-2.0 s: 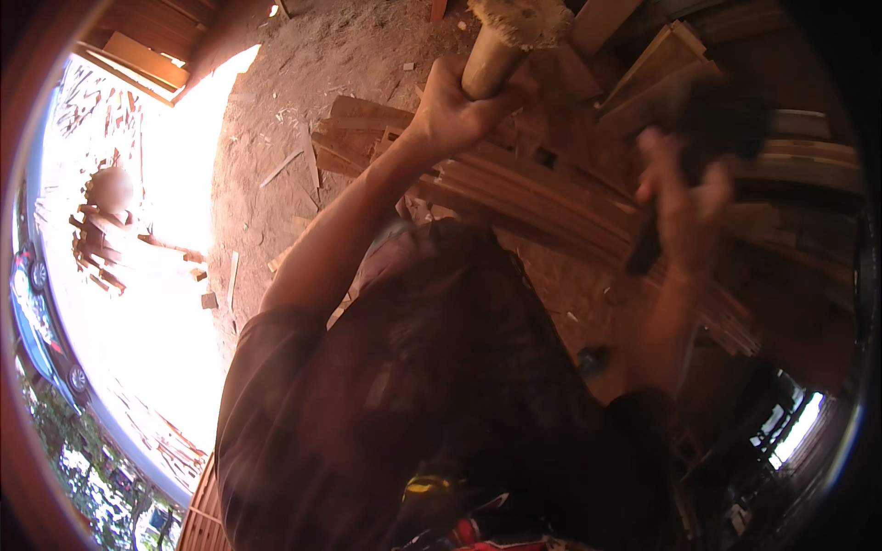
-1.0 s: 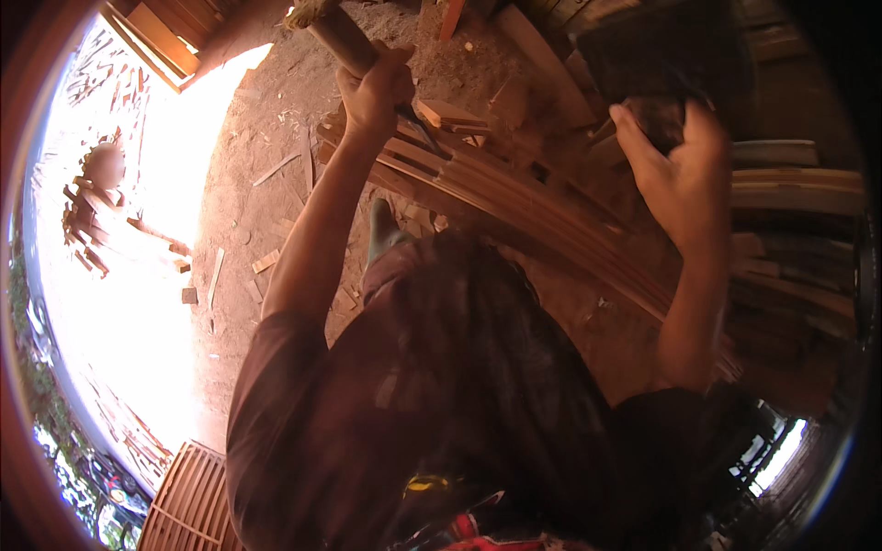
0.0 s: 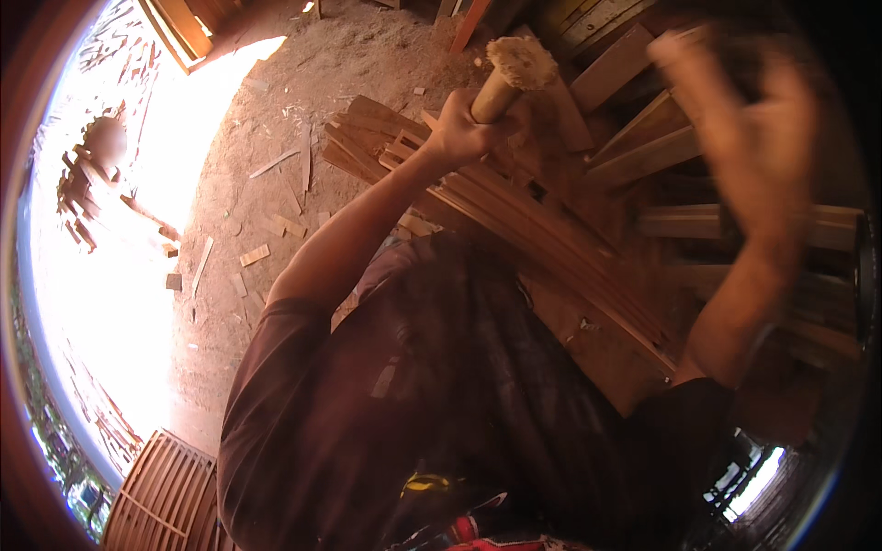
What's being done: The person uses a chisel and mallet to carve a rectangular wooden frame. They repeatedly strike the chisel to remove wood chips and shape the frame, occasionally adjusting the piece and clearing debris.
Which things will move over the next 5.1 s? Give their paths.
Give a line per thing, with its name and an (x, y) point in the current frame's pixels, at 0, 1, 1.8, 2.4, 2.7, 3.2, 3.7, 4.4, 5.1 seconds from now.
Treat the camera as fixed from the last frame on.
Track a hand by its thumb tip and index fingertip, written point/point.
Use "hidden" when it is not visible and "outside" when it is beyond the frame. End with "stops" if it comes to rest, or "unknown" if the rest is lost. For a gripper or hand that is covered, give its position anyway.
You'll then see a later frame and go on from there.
wooden-handled chisel: (496, 95) (465, 104) (466, 121) (527, 173) (546, 190) (527, 197) (549, 219) (537, 230) (564, 234)
dark block-headed mallet: (744, 69) (576, 264) (571, 266) (567, 268) (567, 268) (567, 268) hidden hidden hidden
left hand: (516, 123)/(510, 119) (505, 127)/(482, 133) (415, 151)/(412, 144) (417, 152)/(413, 149) (516, 221)/(524, 166) (526, 223)/(538, 207) (544, 251)/(556, 219) (513, 238)/(519, 222) (558, 242)/(568, 223)
right hand: (694, 61)/(679, 52) (563, 293)/(583, 269) (444, 128)/(463, 130) (587, 185)/(600, 206) (575, 162)/(608, 165) (557, 166)/(566, 168) (586, 194)/(594, 203) (542, 244)/(558, 220) (586, 263)/(596, 223)

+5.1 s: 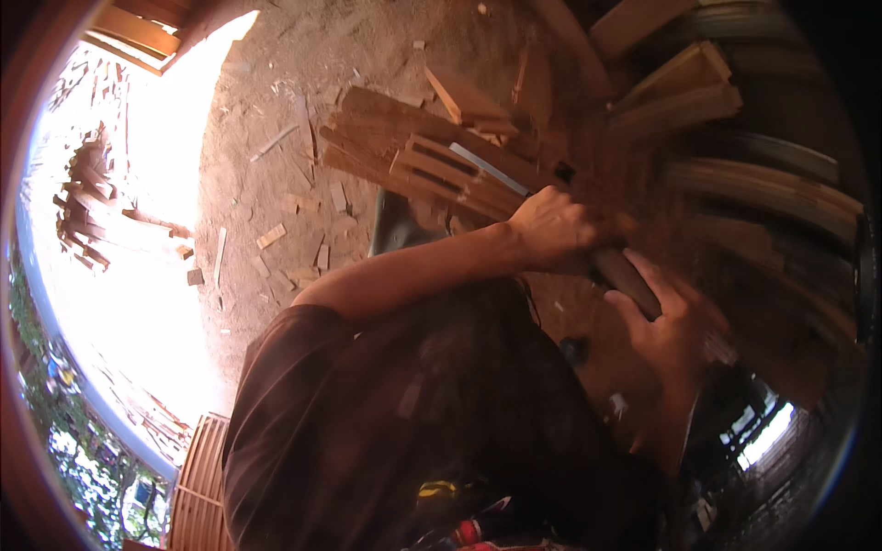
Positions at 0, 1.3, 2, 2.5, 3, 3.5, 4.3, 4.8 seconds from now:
wooden-handled chisel: (595, 251) (573, 238) (575, 244) (567, 220) (572, 237) (559, 222) (586, 255) (551, 218)
left hand: (588, 250)/(599, 231) (573, 260)/(591, 228) (562, 250)/(567, 227) (573, 242)/(581, 209) (576, 252)/(581, 229) (555, 246)/(551, 216) (588, 256)/(588, 225) (570, 233)/(581, 210)
right hand: (616, 293)/(630, 251) (583, 257)/(594, 246) (583, 254)/(598, 236) (574, 239)/(592, 216) (587, 256)/(610, 233) (564, 243)/(578, 217) (605, 273)/(615, 239) (579, 245)/(571, 216)

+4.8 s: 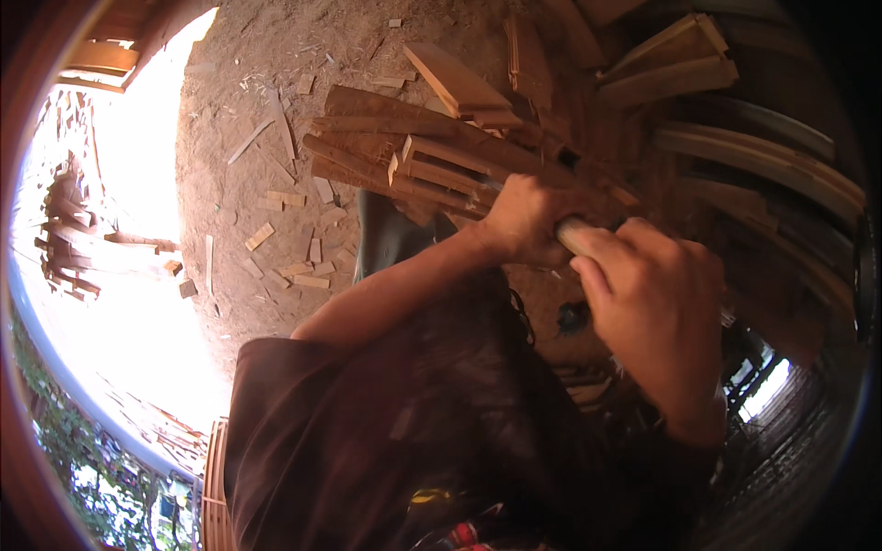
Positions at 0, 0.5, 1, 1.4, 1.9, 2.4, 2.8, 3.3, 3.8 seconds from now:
wooden-handled chisel: (571, 231) (609, 253) (566, 205) (330, 191) (413, 172) (452, 137) (470, 135) (426, 99) (385, 118)
dark block-headed mallet: hidden hidden (605, 260) (602, 244) (642, 218) (682, 173) (796, 269) (788, 248) (669, 173)
left hand: (586, 241)/(598, 218) (606, 267)/(620, 234) (563, 223)/(568, 180) (467, 118)/(453, 126) (497, 120)/(488, 162) (510, 114)/(502, 145) (515, 122)/(499, 125) (489, 93)/(469, 111) (458, 95)/(443, 110)
right hand: (602, 268)/(596, 238) (632, 291)/(642, 267) (598, 263)/(623, 229) (596, 274)/(615, 249) (618, 248)/(620, 234) (632, 205)/(644, 193) (778, 228)/(802, 176) (721, 242)/(752, 193) (654, 192)/(679, 146)

